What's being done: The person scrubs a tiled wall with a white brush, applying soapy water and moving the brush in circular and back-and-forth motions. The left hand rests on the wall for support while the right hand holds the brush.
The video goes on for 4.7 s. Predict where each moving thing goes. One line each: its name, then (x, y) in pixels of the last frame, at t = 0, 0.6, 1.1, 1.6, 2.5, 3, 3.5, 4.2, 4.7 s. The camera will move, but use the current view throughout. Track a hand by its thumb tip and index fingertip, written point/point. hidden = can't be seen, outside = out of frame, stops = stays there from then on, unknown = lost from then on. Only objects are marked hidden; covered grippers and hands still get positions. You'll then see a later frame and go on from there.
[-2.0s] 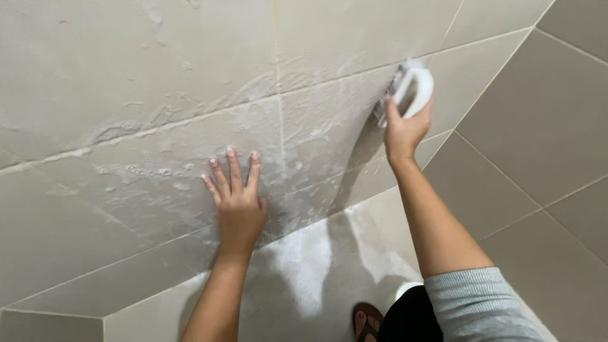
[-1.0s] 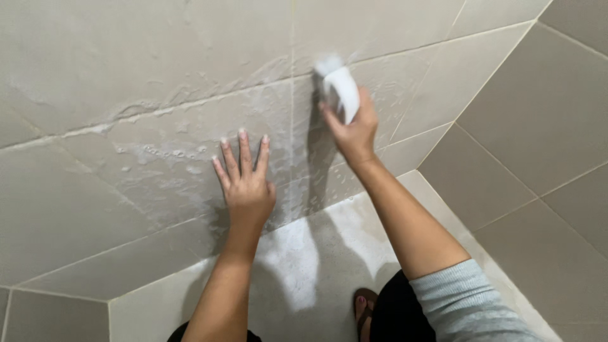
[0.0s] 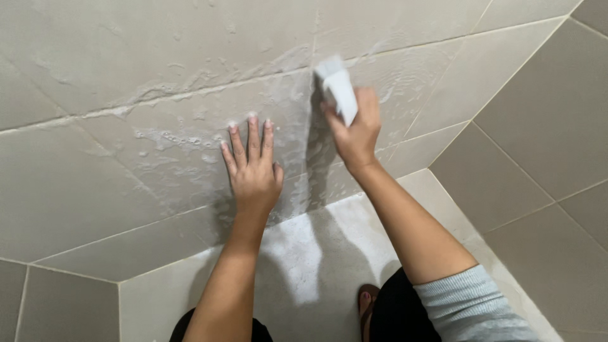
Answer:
white scrub brush with loop handle: (336, 89) (307, 126) (308, 116) (351, 87) (346, 148) (340, 168) (324, 179) (343, 171) (351, 161)
left hand: (273, 165)/(270, 124) (270, 167)/(268, 124) (271, 166)/(268, 124) (281, 166)/(286, 127) (292, 166)/(302, 140) (286, 165)/(301, 140) (286, 165)/(303, 139) (282, 172)/(302, 140) (300, 171)/(318, 141)
right hand: (326, 103)/(346, 95) (305, 138)/(319, 133) (306, 132)/(320, 120) (328, 94)/(358, 84) (337, 144)/(355, 150) (335, 163)/(351, 171) (312, 172)/(329, 178) (341, 162)/(352, 174) (343, 154)/(359, 164)

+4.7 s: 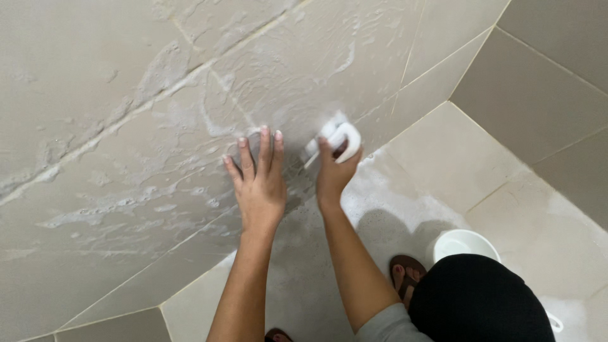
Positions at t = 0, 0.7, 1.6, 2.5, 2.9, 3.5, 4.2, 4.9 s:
white scrub brush with loop handle: (333, 140) (347, 80) (385, 61) (424, 35) (414, 53) (334, 115) (341, 140) (339, 139)
right hand: (319, 137)/(345, 139) (332, 79)/(368, 67) (377, 55)/(407, 46) (415, 25)/(447, 20) (408, 45)/(435, 44) (319, 118)/(348, 109) (329, 138)/(353, 136) (330, 138)/(354, 138)

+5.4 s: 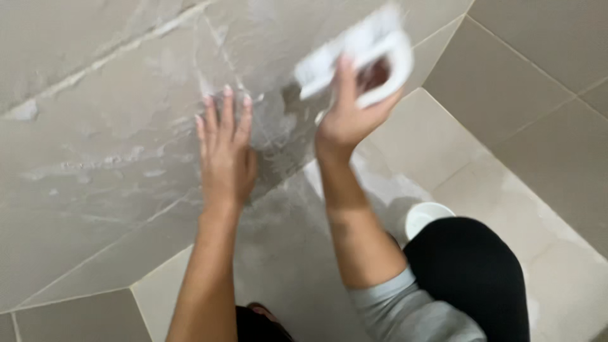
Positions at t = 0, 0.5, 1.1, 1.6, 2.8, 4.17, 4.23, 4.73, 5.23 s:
white scrub brush with loop handle: (355, 59) (396, 168) (415, 221) (396, 168) (213, 55) hidden hidden hidden hidden
left hand: (245, 145)/(250, 100) (209, 162)/(196, 115) (200, 182)/(188, 133) (220, 181)/(209, 140) (197, 144)/(155, 108) (94, 123)/outside (95, 123)/outside (88, 130)/outside (95, 135)/outside

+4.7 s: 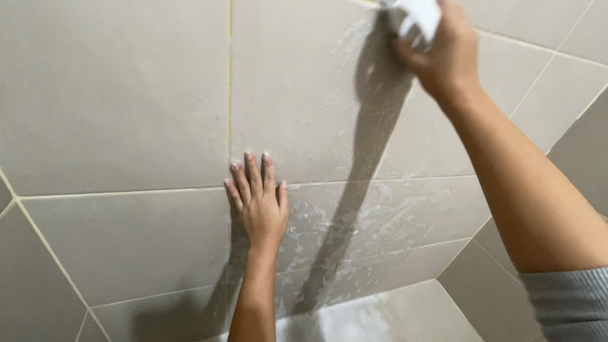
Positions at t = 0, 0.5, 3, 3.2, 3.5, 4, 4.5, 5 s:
white scrub brush with loop handle: (411, 19) (363, 45) (256, 2) (254, 3) (251, 5) (240, 118) (240, 139) (239, 161)
left hand: (284, 186)/(266, 157) (283, 190)/(265, 160) (287, 191)/(253, 161) (288, 188)/(255, 160) (285, 189)/(241, 165) (284, 189)/(235, 167) (283, 193)/(234, 184) (280, 191)/(233, 189)
right hand: (402, 40)/(429, 18) (378, 72)/(390, 47) (269, 42)/(268, 9) unknown

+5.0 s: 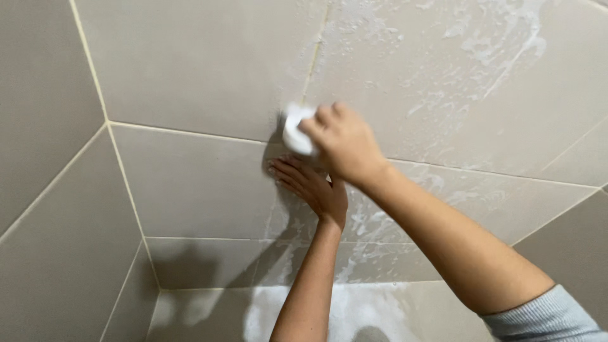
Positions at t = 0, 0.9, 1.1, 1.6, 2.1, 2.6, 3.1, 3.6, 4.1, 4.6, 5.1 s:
white scrub brush with loop handle: (299, 128) (403, 125) (429, 99) (401, 120) (363, 164) (350, 144) (343, 165) (404, 177) (458, 146) (420, 170) (446, 161)
left hand: (330, 165)/(284, 156) (341, 161)/(309, 136) (337, 161)/(307, 136) (328, 158)/(306, 135) (312, 161)/(285, 141) (304, 167)/(280, 146) (303, 165)/(279, 145) (319, 161)/(292, 140) (353, 167)/(335, 139) stops
right hand: (306, 134)/(307, 130) (408, 137)/(418, 125) (424, 117)/(439, 109) (405, 127)/(415, 128) (371, 165)/(373, 161) (364, 152)/(361, 153) (360, 168)/(357, 163) (416, 182)/(418, 178) (443, 160)/(460, 160) (426, 174)/(439, 173) (434, 169)/(453, 167)

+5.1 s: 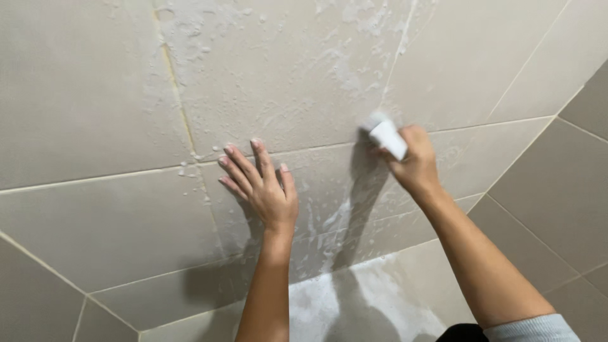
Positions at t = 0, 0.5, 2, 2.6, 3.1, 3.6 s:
white scrub brush with loop handle: (385, 135) (409, 93) outside outside outside outside
right hand: (375, 146)/(393, 139) (387, 107)/(412, 104) outside outside outside outside

